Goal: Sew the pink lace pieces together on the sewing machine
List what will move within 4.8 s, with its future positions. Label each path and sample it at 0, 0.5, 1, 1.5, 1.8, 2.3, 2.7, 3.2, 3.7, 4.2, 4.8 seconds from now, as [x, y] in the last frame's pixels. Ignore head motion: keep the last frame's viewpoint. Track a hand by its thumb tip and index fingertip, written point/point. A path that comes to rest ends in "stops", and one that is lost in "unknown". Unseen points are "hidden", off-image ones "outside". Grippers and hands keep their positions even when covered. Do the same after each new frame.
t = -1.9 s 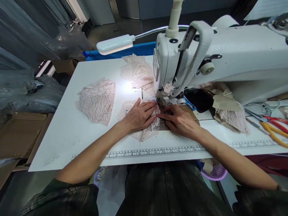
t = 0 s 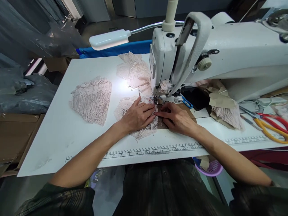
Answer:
pink lace piece: [139, 119] [139, 117] [137, 112] [137, 109] [138, 112] [138, 111] stops
left hand: [155, 117]/[156, 112] [154, 113]/[155, 106] [153, 111]/[152, 101] [150, 121]/[155, 118] [155, 115]/[156, 115] [157, 118]/[157, 119] [156, 119]/[156, 119] [157, 120]/[158, 120] [157, 125]/[157, 123] [155, 127]/[157, 125] [156, 127]/[155, 123]
right hand: [163, 118]/[154, 115] [163, 114]/[155, 109] [167, 110]/[160, 104] [170, 110]/[163, 107] [168, 111]/[161, 108] [165, 112]/[157, 105] [164, 113]/[156, 107] [165, 113]/[157, 107] [166, 116]/[155, 111] [165, 117]/[155, 114] [166, 117]/[155, 113]

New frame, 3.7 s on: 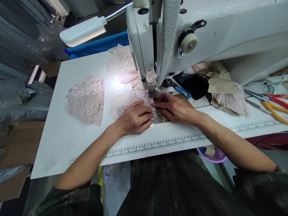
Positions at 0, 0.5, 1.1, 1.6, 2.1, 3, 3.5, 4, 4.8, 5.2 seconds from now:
pink lace piece: [131, 107] [131, 106] [131, 107] [130, 104] [130, 101] stops
left hand: [153, 120]/[153, 118] [151, 123]/[153, 120] [152, 122]/[152, 118] [151, 116]/[152, 111] [149, 112]/[152, 109] [151, 107]/[151, 108] [151, 106]/[153, 106] [151, 108]/[152, 110] [151, 114]/[153, 111] [150, 112]/[152, 107]
right hand: [162, 109]/[151, 106] [162, 111]/[151, 109] [162, 111]/[151, 108] [158, 107]/[151, 100] [167, 100]/[162, 102] [165, 102]/[157, 99] [161, 110]/[152, 109] [163, 106]/[152, 101] [161, 108]/[151, 104] [158, 107]/[151, 101]

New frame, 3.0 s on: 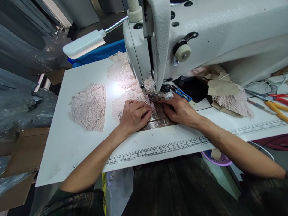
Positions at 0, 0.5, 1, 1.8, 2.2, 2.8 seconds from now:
left hand: [152, 111]/[152, 112] [152, 111]/[154, 111] [151, 112]/[153, 114] [152, 118]/[154, 116] [150, 116]/[152, 111] [151, 114]/[150, 106]
right hand: [165, 106]/[157, 103] [161, 114]/[153, 113] [163, 109]/[153, 105] [162, 112]/[152, 108] [159, 111]/[151, 105] [160, 110]/[152, 105]

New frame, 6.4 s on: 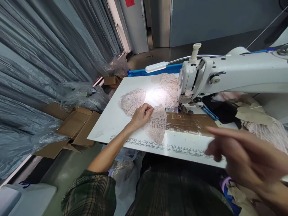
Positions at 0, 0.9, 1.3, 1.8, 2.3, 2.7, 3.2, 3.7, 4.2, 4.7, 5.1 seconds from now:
pink lace piece: [154, 124] [174, 140] [168, 130] [164, 121] [166, 122] [164, 121] stops
left hand: [153, 110]/[152, 112] [167, 123]/[168, 119] [160, 111]/[159, 110] [174, 103]/[174, 105] [175, 125]/[178, 117] [177, 128]/[179, 115] [176, 142]/[181, 120] [176, 123]/[178, 124] stops
right hand: [220, 146]/[203, 135] [188, 145]/[181, 149] [184, 123]/[187, 130] [185, 114]/[186, 118] [186, 118]/[187, 118] [186, 119]/[187, 119] [184, 120]/[179, 119] [186, 119]/[182, 120] [184, 120]/[176, 113] [185, 120]/[177, 113] [188, 117]/[180, 111]

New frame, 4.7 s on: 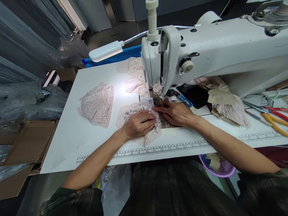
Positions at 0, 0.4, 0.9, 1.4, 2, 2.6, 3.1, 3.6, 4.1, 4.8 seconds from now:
left hand: [154, 125]/[157, 124] [155, 124]/[155, 124] [154, 124]/[155, 124] [152, 125]/[156, 117] [148, 120]/[151, 115] [151, 120]/[153, 111] [154, 118]/[153, 110] [153, 116]/[155, 108] stops
right hand: [163, 114]/[154, 108] [165, 112]/[156, 106] [163, 120]/[154, 118] [163, 119]/[154, 117] stops

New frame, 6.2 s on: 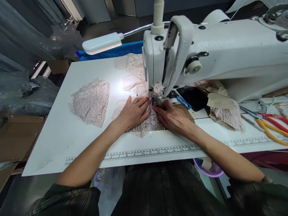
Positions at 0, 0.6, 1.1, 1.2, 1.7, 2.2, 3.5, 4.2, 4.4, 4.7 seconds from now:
blue thread snips: [183, 101] [183, 101] [183, 101] [183, 101] [183, 101] [183, 101] hidden [181, 99] [182, 89] [180, 106]
left hand: [150, 111]/[152, 102] [149, 111]/[149, 102] [152, 121]/[152, 121] [153, 124]/[153, 121] [150, 119]/[151, 120] [151, 120]/[153, 122] [153, 125]/[154, 124] [151, 132]/[152, 131] [147, 125]/[152, 129] [144, 118]/[151, 120]
right hand: [159, 114]/[153, 109] [166, 110]/[162, 108] [167, 110]/[161, 108] [167, 109]/[160, 107] [167, 109]/[160, 106] [161, 116]/[153, 109] [175, 105]/[164, 104] [176, 102]/[173, 96] [178, 100]/[176, 100] [179, 108]/[183, 112]

